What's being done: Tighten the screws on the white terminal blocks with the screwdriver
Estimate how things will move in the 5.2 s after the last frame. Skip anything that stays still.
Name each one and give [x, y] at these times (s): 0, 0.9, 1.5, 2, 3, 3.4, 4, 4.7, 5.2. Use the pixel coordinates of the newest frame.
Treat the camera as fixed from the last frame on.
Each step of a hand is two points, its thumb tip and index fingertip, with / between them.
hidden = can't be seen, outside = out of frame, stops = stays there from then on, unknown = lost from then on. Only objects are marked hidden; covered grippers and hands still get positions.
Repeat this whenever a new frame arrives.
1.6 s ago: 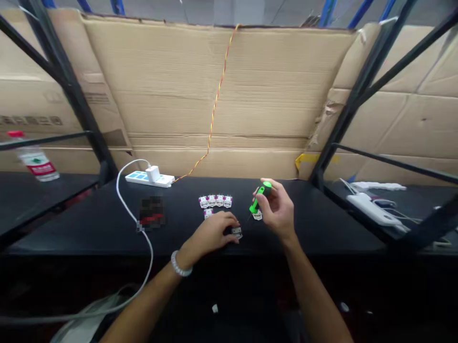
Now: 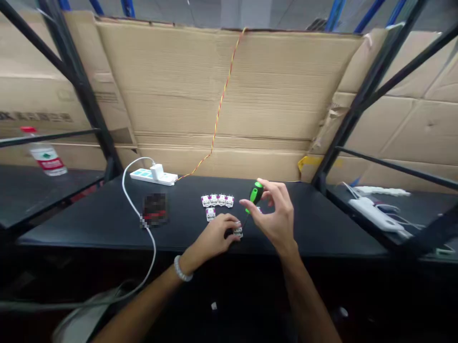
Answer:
right hand: [247, 198]/[256, 183] [254, 197]/[256, 183] [252, 198]/[253, 184] [259, 196]/[254, 179] [261, 195]/[258, 175] [259, 195]/[258, 174] [261, 196]/[261, 173] [256, 196]/[259, 172] [256, 199]/[255, 174]

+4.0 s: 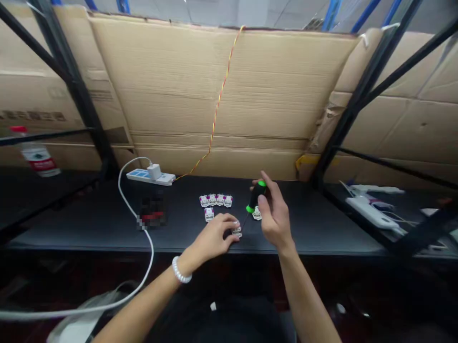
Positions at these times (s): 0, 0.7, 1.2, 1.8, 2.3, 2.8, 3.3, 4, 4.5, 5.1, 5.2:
right hand: [260, 195]/[259, 173] [255, 196]/[257, 172] [255, 199]/[254, 174] [256, 196]/[258, 175] [261, 194]/[260, 173] [259, 196]/[259, 174] [254, 197]/[258, 176] [249, 201]/[254, 177] [254, 199]/[256, 175] stops

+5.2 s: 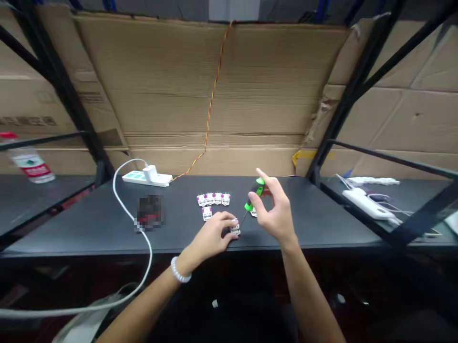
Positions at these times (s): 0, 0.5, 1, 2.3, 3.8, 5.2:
green and black screwdriver: [251, 202] [250, 203] [251, 203] [250, 202] [279, 194] [299, 193]
white terminal block: [235, 229] [235, 228] [235, 228] [235, 228] hidden [239, 220]
left hand: [238, 234]/[241, 229] [238, 234]/[241, 229] [238, 235]/[240, 229] [238, 235]/[241, 228] [237, 228]/[239, 234] [247, 205]/[245, 213]
right hand: [252, 193]/[255, 169] [257, 193]/[254, 170] [252, 194]/[255, 171] [254, 196]/[253, 170] [279, 186]/[291, 161] [298, 183]/[311, 160]

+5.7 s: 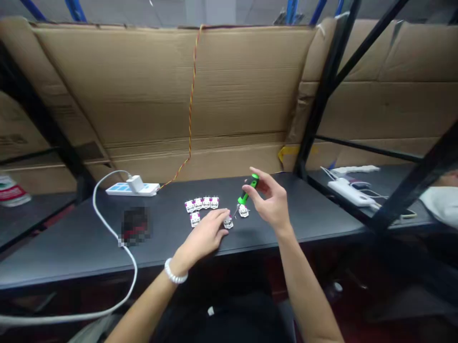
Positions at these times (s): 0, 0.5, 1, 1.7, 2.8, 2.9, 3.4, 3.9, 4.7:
green and black screwdriver: [245, 195] [237, 201] [237, 201] [231, 204] [232, 204] [231, 206] stops
left hand: [226, 230]/[234, 214] [227, 229]/[232, 222] [227, 231]/[232, 224] [226, 230]/[232, 225] [229, 234]/[235, 231] stops
right hand: [243, 187]/[248, 169] [233, 193]/[238, 176] [235, 192]/[239, 176] [232, 199]/[230, 179] [239, 193]/[231, 176] [233, 197]/[230, 181] [234, 194]/[232, 176] [237, 195]/[231, 175] [231, 198]/[228, 180]

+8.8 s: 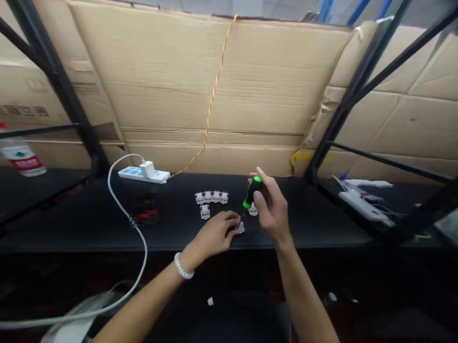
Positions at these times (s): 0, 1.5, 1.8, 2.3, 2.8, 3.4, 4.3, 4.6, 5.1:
green and black screwdriver: [249, 200] [253, 199] [263, 196] [267, 192] [280, 189] [293, 188] stops
white terminal block: [240, 227] [239, 227] [240, 227] [241, 227] hidden hidden [241, 210] [239, 211] [245, 212]
left hand: [238, 229]/[243, 227] [238, 231]/[243, 227] [237, 230]/[243, 227] [240, 233]/[250, 225] [240, 231]/[248, 226] [241, 224]/[248, 228] [241, 215]/[246, 208] [238, 218]/[245, 207] [244, 219]/[249, 210]
right hand: [255, 193]/[254, 169] [253, 192]/[257, 169] [264, 186]/[271, 166] [266, 182]/[274, 166] [281, 179]/[291, 163] [296, 177]/[306, 161] stops

